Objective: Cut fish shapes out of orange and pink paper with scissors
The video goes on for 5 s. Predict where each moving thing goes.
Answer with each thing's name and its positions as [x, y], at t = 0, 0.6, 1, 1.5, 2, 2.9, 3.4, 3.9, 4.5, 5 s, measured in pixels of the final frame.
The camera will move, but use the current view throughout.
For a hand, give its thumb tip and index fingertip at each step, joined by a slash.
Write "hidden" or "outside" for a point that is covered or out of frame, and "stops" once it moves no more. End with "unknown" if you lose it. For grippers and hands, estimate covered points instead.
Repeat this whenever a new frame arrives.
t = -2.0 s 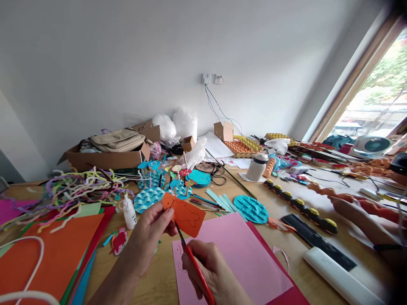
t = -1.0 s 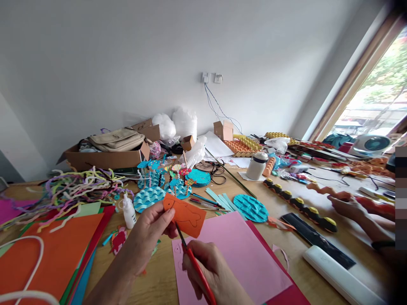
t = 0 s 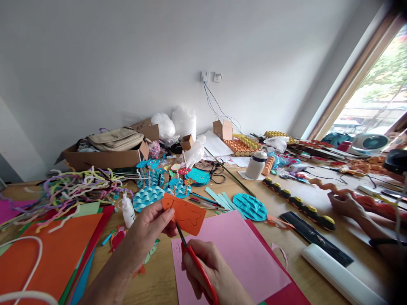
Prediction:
orange paper with fish drawing: [184, 213] [182, 212] [184, 213] [183, 215] [175, 219] [157, 208] [158, 211] [158, 213] [160, 216] [163, 219]
red-handled scissors: [192, 255] [192, 256] [192, 255] [191, 255] [192, 259] [183, 242] [182, 242] [182, 245] [184, 247] [187, 249]
left hand: [177, 210]/[181, 217] [177, 211]/[180, 214] [179, 211]/[181, 214] [177, 211]/[178, 215] [169, 209]/[165, 211] [167, 207]/[168, 200] [168, 207]/[169, 204] [167, 210]/[169, 216] [169, 213]/[170, 214] [174, 218]/[172, 226]
right hand: [179, 252]/[185, 272] [182, 256]/[187, 272] [181, 256]/[186, 273] [181, 256]/[189, 272] [183, 252]/[197, 269] [170, 235]/[174, 255] [172, 235]/[174, 255] [172, 237]/[177, 259] [172, 235]/[173, 261] [176, 240]/[185, 264]

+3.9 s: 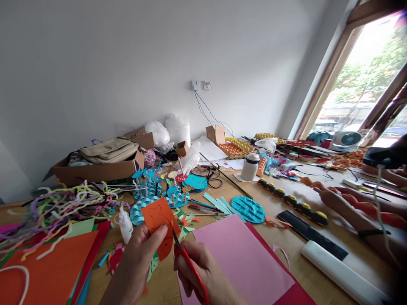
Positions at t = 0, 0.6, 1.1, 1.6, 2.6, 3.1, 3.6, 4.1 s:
orange paper with fish drawing: [160, 225] [162, 229] [165, 232] [167, 230] [173, 232] [172, 231] [174, 236] [175, 236]
red-handled scissors: [187, 258] [188, 260] [192, 261] [192, 262] [197, 262] stops
left hand: [168, 222]/[171, 228] [171, 225]/[172, 226] [177, 229]/[175, 238] [180, 225]/[179, 234] [181, 226]/[184, 232] [182, 225]/[182, 233] [183, 226]/[181, 238] [182, 226]/[184, 235]
right hand: [176, 250]/[182, 273] [175, 248]/[178, 276] [179, 252]/[191, 278] [181, 253]/[185, 278] [188, 257]/[186, 278] [185, 258]/[192, 280] [185, 255]/[191, 280] [187, 255]/[191, 280]

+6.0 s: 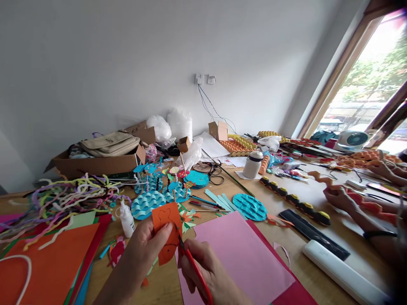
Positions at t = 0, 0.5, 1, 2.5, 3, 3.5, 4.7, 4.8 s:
orange paper with fish drawing: [167, 231] [168, 232] [168, 234] [169, 237] [170, 239] stops
left hand: [174, 222]/[174, 233] [174, 221]/[180, 231] [176, 224]/[182, 230] [175, 223]/[178, 230] [176, 224]/[181, 227] [175, 226]/[182, 229] [175, 223]/[181, 224] [175, 225]/[181, 224]
right hand: [178, 251]/[187, 275] [179, 253]/[188, 277] [181, 257]/[193, 275] [177, 256]/[196, 274] [181, 257]/[192, 277] [177, 258]/[196, 275] stops

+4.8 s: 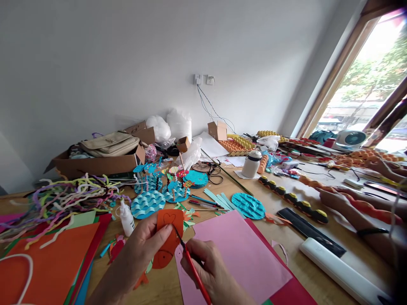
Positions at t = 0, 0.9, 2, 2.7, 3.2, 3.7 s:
right hand: [178, 256]/[194, 269] [180, 253]/[193, 270] [181, 252]/[193, 273] [181, 252]/[193, 272] [181, 251]/[195, 268] [178, 247]/[182, 273]

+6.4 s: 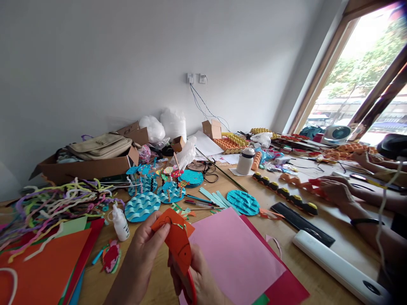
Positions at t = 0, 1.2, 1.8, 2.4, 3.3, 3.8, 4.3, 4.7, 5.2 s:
orange paper with fish drawing: [176, 238] [178, 241] [177, 243] [172, 248] [166, 249] [163, 247] [165, 249] [165, 249] [159, 248]
red-handled scissors: [189, 275] [192, 283] [192, 282] [187, 268] [184, 259] stops
left hand: [175, 221]/[173, 221] [177, 222]/[175, 231] [177, 223]/[173, 235] [175, 222]/[175, 230] [173, 223]/[173, 225] [173, 223]/[170, 229] [173, 224]/[172, 231] stops
right hand: [174, 250]/[171, 267] [175, 250]/[172, 267] [178, 254]/[171, 271] [171, 250]/[171, 273] [173, 250]/[182, 275] [171, 254]/[179, 277] [172, 249]/[175, 274] [173, 252]/[178, 274] [174, 257]/[184, 273]

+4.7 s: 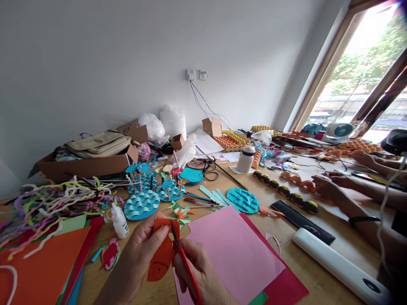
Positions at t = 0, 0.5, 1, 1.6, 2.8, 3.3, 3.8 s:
orange paper with fish drawing: [163, 248] [157, 247] [161, 232] [166, 206] hidden hidden [128, 216]
red-handled scissors: [184, 258] [184, 259] [188, 248] [192, 232] [157, 230] stops
left hand: [172, 224]/[170, 230] [169, 224]/[169, 232] [165, 220]/[168, 215] [152, 227]/[162, 204] unknown
right hand: [171, 251]/[177, 273] [172, 256]/[182, 272] [175, 240]/[182, 259] [184, 221]/[182, 242] [148, 223]/[148, 243] stops

